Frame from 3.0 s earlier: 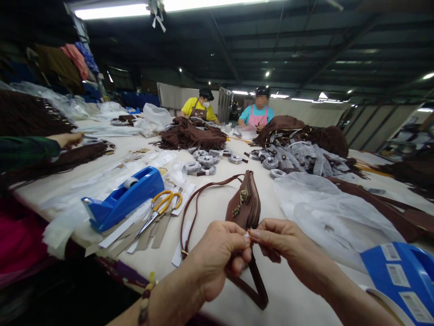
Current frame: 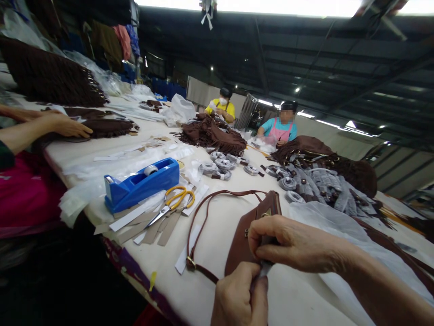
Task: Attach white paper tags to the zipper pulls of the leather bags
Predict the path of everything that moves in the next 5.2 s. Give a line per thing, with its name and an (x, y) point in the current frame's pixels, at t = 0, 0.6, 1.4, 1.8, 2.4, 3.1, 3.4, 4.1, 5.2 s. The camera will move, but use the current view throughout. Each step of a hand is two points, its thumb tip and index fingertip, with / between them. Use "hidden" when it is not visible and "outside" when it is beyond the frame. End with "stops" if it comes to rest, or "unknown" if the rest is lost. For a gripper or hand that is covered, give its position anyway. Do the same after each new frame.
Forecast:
brown leather bag with strap: (252, 232) (251, 233) (251, 232) (253, 230) (260, 231) (262, 235) (265, 237) (264, 238) (287, 252)
narrow folded white paper tag: (264, 268) (261, 270) (260, 266) (259, 265) (263, 264) (257, 263) (258, 276) (269, 283) (357, 312)
right hand: (265, 254)/(258, 263) (262, 253)/(249, 246) (267, 261)/(257, 261) (271, 257)/(268, 267) (283, 270)/(278, 287) (278, 296)/(267, 284) (281, 274)/(263, 262) (265, 268)/(260, 262) (322, 297)/(308, 274)

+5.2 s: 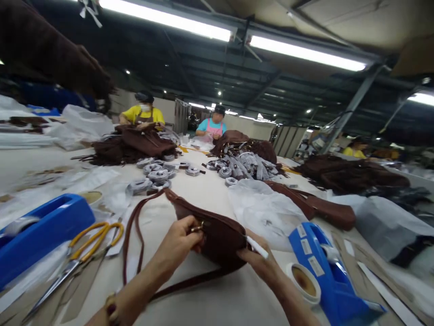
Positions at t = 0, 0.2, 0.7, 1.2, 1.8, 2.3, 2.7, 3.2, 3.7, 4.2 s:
narrow folded white paper tag: (257, 247) (259, 219) (257, 214) (255, 211) (254, 211) (253, 210) (252, 210) stops
square white paper tag: hidden hidden hidden (272, 227) (225, 246) (215, 244) stops
left hand: (205, 233)/(203, 234) (215, 237)/(211, 241) (223, 225)/(218, 227) (218, 227)/(217, 228) (215, 221)/(221, 224) (215, 222)/(218, 224) (215, 223)/(218, 226) (215, 224)/(219, 229) stops
right hand: (240, 252)/(230, 241) (245, 232)/(237, 229) (272, 228)/(267, 224) (272, 229)/(275, 228) (228, 247)/(236, 252) (219, 244)/(215, 243) (221, 245)/(221, 249) (217, 246)/(220, 248) stops

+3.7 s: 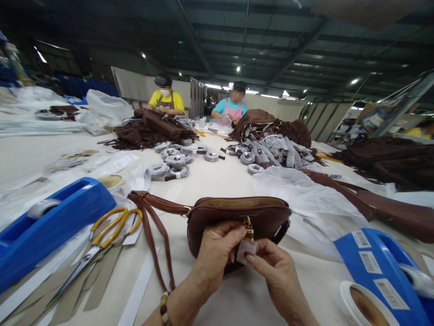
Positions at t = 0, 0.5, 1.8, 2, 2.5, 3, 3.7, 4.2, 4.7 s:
square white paper tag: (247, 252) (247, 250) (246, 248) (248, 248) (249, 247) (248, 235) (246, 225) (246, 226) (248, 223)
left hand: (246, 227)/(251, 234) (246, 227)/(250, 233) (246, 227)/(252, 228) (246, 227)/(252, 229) (247, 229)/(253, 233) (242, 236)/(244, 218) (247, 231)/(244, 214) (241, 227)/(236, 217) (245, 219)/(249, 220)
right hand: (247, 256)/(251, 258) (246, 253)/(248, 254) (249, 250)/(250, 250) (252, 249)/(251, 249) (254, 247)/(251, 246) (253, 239)/(250, 236) (253, 229)/(251, 228) (253, 226)/(252, 225) (255, 226)/(252, 225)

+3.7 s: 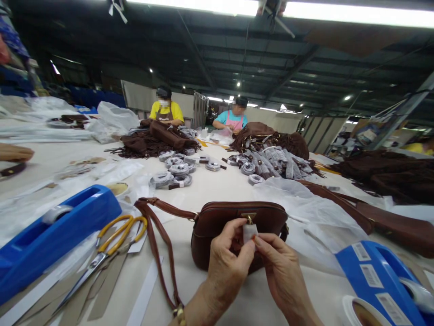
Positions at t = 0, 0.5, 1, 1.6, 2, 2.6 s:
brown leather bag with strap: (239, 235) (242, 238) (243, 237) (244, 240) (245, 241) (247, 245)
narrow folded white paper tag: (295, 218) (300, 221) (303, 221) (305, 221) (305, 223) (308, 226)
square white paper tag: (250, 234) (249, 235) (252, 232) (253, 234) (253, 235) (256, 244)
left hand: (251, 240)/(248, 223) (245, 236)/(240, 226) (249, 228)/(252, 230) (251, 225)/(253, 228) (255, 227)/(256, 232) (260, 236)/(256, 235)
right hand: (256, 238)/(254, 237) (257, 235)/(255, 234) (259, 235)/(255, 234) (258, 221)/(253, 222) (257, 223)/(252, 225) (260, 233)/(255, 233)

